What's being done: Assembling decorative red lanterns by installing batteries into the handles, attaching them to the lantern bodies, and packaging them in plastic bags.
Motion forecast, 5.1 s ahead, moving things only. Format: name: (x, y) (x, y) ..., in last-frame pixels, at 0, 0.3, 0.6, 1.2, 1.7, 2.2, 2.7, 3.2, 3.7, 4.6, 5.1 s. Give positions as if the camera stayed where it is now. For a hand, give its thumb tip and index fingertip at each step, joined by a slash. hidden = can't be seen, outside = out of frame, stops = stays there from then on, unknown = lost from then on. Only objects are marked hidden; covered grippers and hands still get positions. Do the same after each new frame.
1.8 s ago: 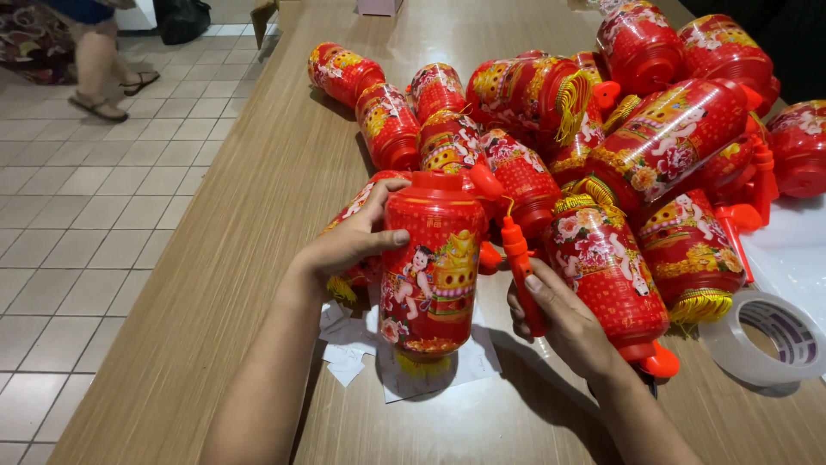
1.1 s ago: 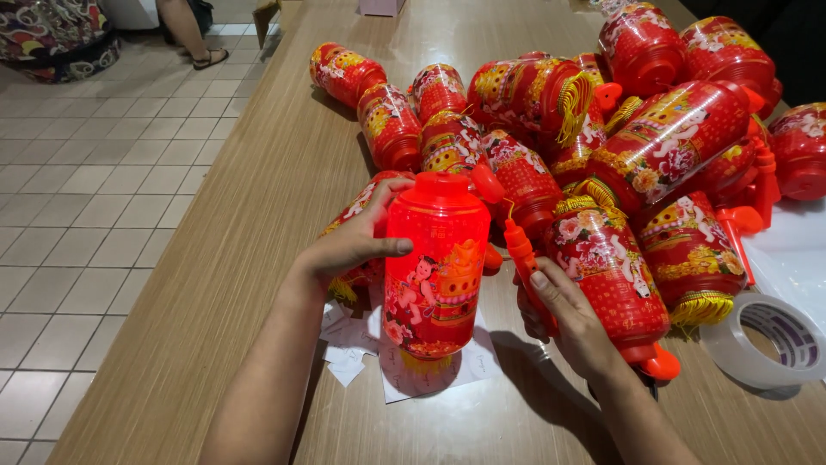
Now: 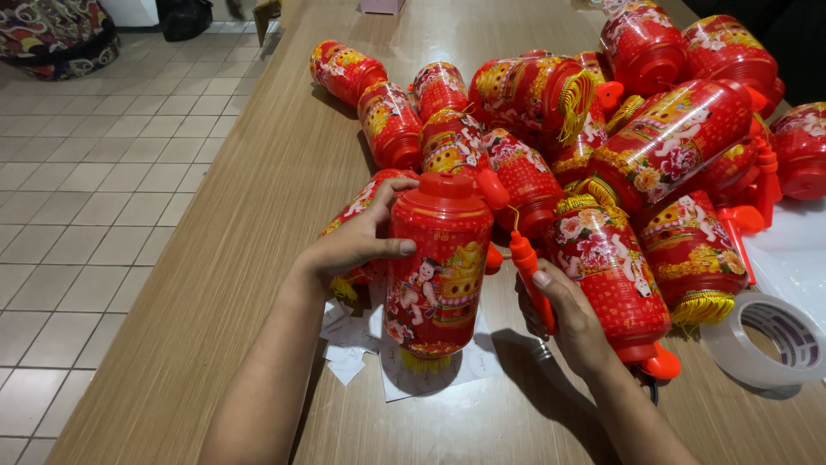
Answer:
red lantern with yellow tassel: (436, 271) (434, 271) (370, 323) (316, 353) (274, 336) stops
red handle tube: (537, 291) (536, 288) (551, 283) (489, 311) (487, 353) (489, 351) (481, 342) (484, 338) (484, 319) (484, 337) (482, 340)
red handle cap: (520, 245) (523, 246) (528, 237) (462, 292) (452, 343) (454, 338) (447, 333) (444, 319) (438, 311) (444, 330) (446, 329)
left hand: (427, 255)/(428, 184) (424, 250)/(425, 185) (396, 313)/(403, 227) (359, 378)/(384, 290) (439, 351)/(460, 325) (436, 337)/(444, 325) (449, 343)/(431, 333) (438, 326)/(439, 308) (443, 321)/(427, 310) (454, 344)/(430, 324) (454, 342)/(429, 327)
right hand: (540, 274)/(516, 286) (541, 280)/(514, 283) (559, 275)/(532, 271) (494, 322)/(479, 324) (490, 361)/(479, 374) (486, 348)/(476, 373) (477, 359)/(468, 349) (484, 362)/(469, 345) (482, 338)/(486, 320) (478, 352)/(484, 339) (473, 357)/(477, 346)

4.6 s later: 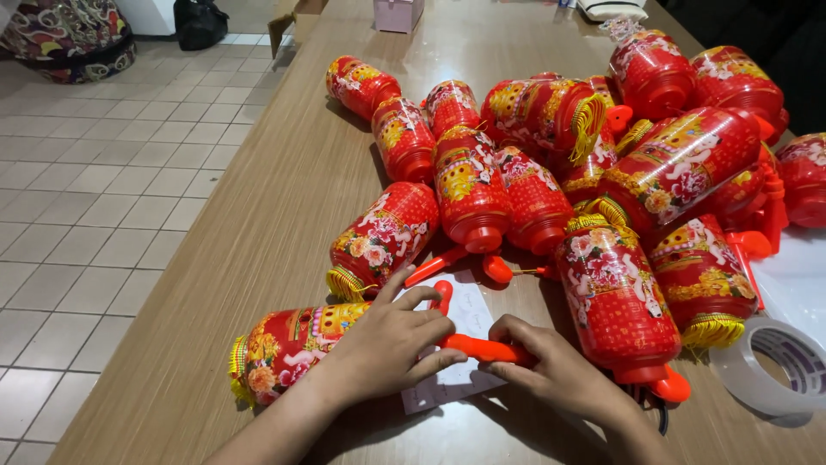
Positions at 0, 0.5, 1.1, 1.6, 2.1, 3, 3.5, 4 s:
red handle cap: (454, 342) (457, 342) (464, 349) (463, 347) (459, 353) (509, 400) stops
blue and white battery: hidden hidden hidden hidden (472, 347) (474, 326) (469, 364) (467, 375)
left hand: (465, 357)/(440, 336) (466, 355)/(440, 340) (452, 344)/(453, 339) (465, 356)/(448, 340) (459, 341)/(439, 340) (463, 352)/(468, 313) (429, 309)/(493, 337) (446, 317)/(500, 346)
right hand: (486, 367)/(493, 354) (482, 371)/(486, 361) (479, 368)/(470, 359) (475, 376)/(478, 357) (472, 373)/(487, 359) (495, 357)/(490, 326) (513, 374)/(495, 347) (519, 366)/(504, 348)

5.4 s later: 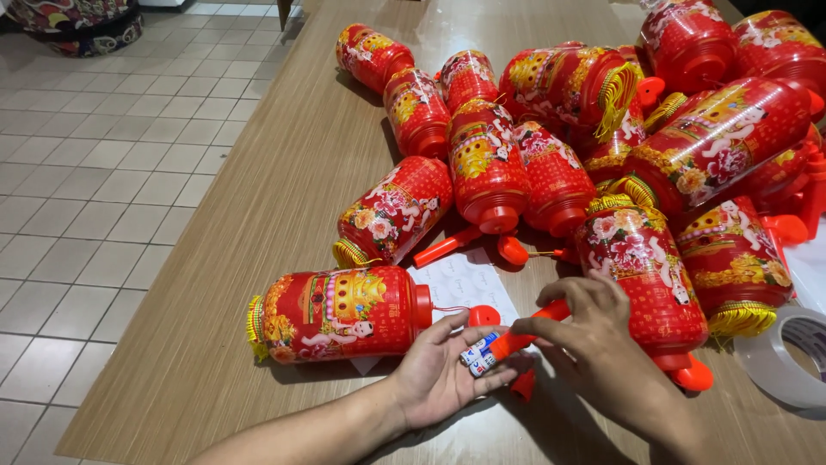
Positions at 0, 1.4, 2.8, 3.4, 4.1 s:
red handle tube: (529, 328) (593, 273) (585, 271) (556, 283) (509, 309)
red handle cap: (523, 384) (523, 384) hidden (502, 327) (454, 312)
blue and white battery: (484, 363) hidden (527, 312) stops
blue and white battery: (479, 349) hidden (518, 286) stops
left hand: (471, 312)/(510, 332) (531, 319)/(549, 307) (515, 396)/(529, 379) (507, 338)/(509, 320) (463, 325)/(461, 310)
right hand: (536, 342)/(518, 332) (586, 288)/(587, 261) (575, 287)/(581, 259) (544, 302)/(544, 267) (516, 325)/(509, 301)

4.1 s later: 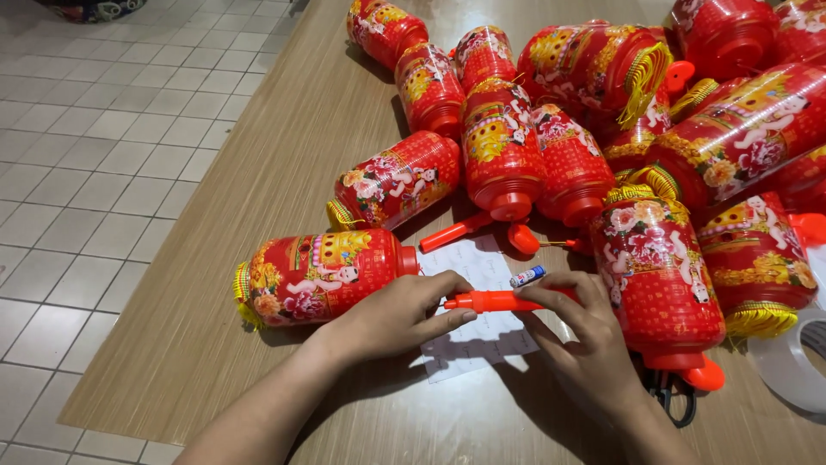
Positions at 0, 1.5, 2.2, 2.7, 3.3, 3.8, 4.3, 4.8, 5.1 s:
red handle tube: (519, 301) (519, 320) (521, 305) (531, 293) (522, 298) (523, 297) (523, 301) (522, 310) (522, 313)
red handle cap: (462, 302) (466, 312) (464, 291) (455, 274) (469, 292) (467, 293) (465, 295) stops
left hand: (471, 316)/(469, 300) (473, 325)/(474, 312) (474, 293)/(471, 298) (454, 264)/(455, 284) (473, 285)/(472, 302) (473, 284)/(474, 302) (478, 293)/(479, 301) (477, 310)/(481, 294) (479, 311)/(478, 305)
right hand: (525, 318)/(520, 293) (525, 338)/(511, 306) (519, 320)/(515, 291) (536, 311)/(540, 284) (529, 315)/(526, 294) (529, 314)/(527, 294) (526, 315)/(523, 294) (526, 327)/(516, 297) (526, 327)/(513, 299)

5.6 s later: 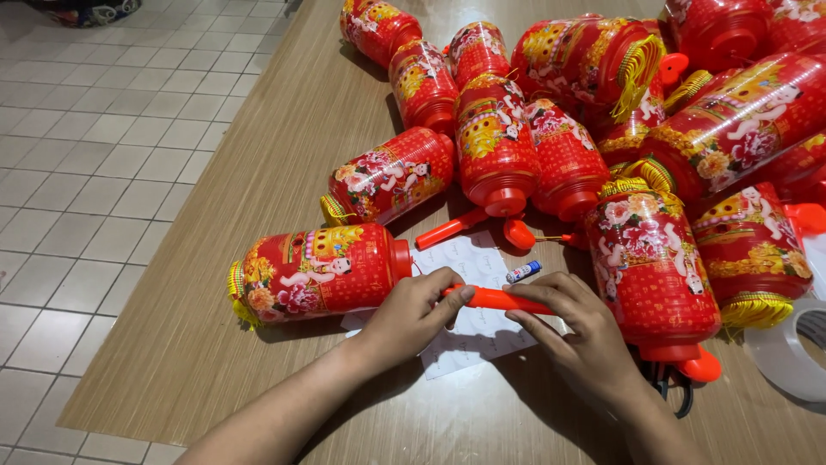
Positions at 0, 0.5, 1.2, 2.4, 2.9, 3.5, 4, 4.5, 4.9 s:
red handle tube: (514, 302) (516, 306) (523, 319) (523, 311) (524, 310) (531, 306) (532, 304) (530, 308) (514, 323)
red handle cap: (461, 294) (461, 291) (469, 301) (469, 297) (470, 297) (470, 294) (469, 297) (470, 300) (461, 314)
left hand: (469, 290)/(458, 305) (468, 292)/(473, 298) (468, 311)/(476, 293) (466, 312)/(473, 296) (467, 314)/(474, 294) (468, 313)/(470, 292) (468, 315)/(470, 293) (469, 316)/(470, 298) (464, 327)/(471, 274)
right hand: (515, 317)/(507, 289) (521, 318)/(506, 292) (512, 336)/(509, 312) (531, 314)/(529, 326) (535, 313)/(529, 323) (527, 325)/(531, 292) (530, 318)/(532, 300) (524, 324)/(524, 302) (511, 329)/(508, 327)

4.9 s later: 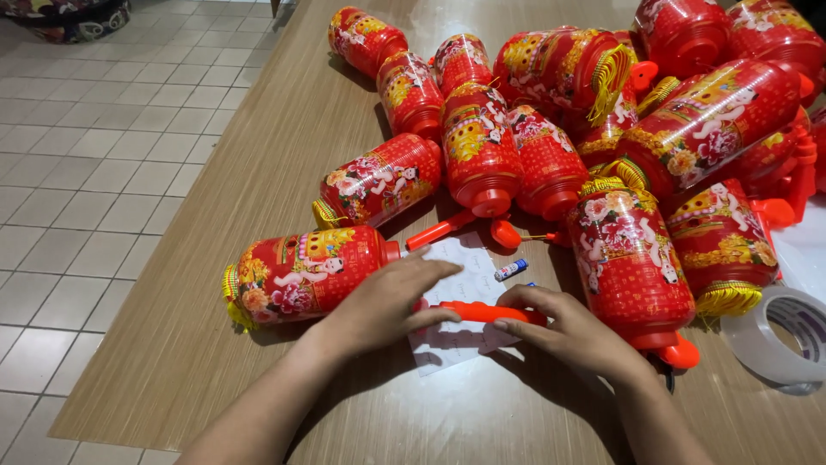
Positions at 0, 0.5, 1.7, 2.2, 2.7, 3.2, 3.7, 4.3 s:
red lantern with yellow tassel: (311, 274) (321, 277) (446, 361) (444, 313) stops
red handle tube: (501, 315) (509, 340) (507, 376) (504, 327) stops
red handle cap: (450, 310) (472, 303) (510, 332) hidden hidden hidden hidden hidden
clear plastic bag: (800, 256) (800, 256) (800, 256) (800, 256) (800, 256) outside outside (733, 396)
left hand: (453, 321)/(459, 271) (342, 334)/(329, 230) (434, 336)/(428, 323) (392, 302)/(381, 282) (368, 305)/(376, 277) (352, 304)/(373, 278) (352, 303)/(379, 279) outside/(457, 397)
right hand: (499, 323)/(496, 321) (496, 342)/(509, 339) (503, 358)/(525, 370) outside outside outside outside (579, 408)/(583, 389)

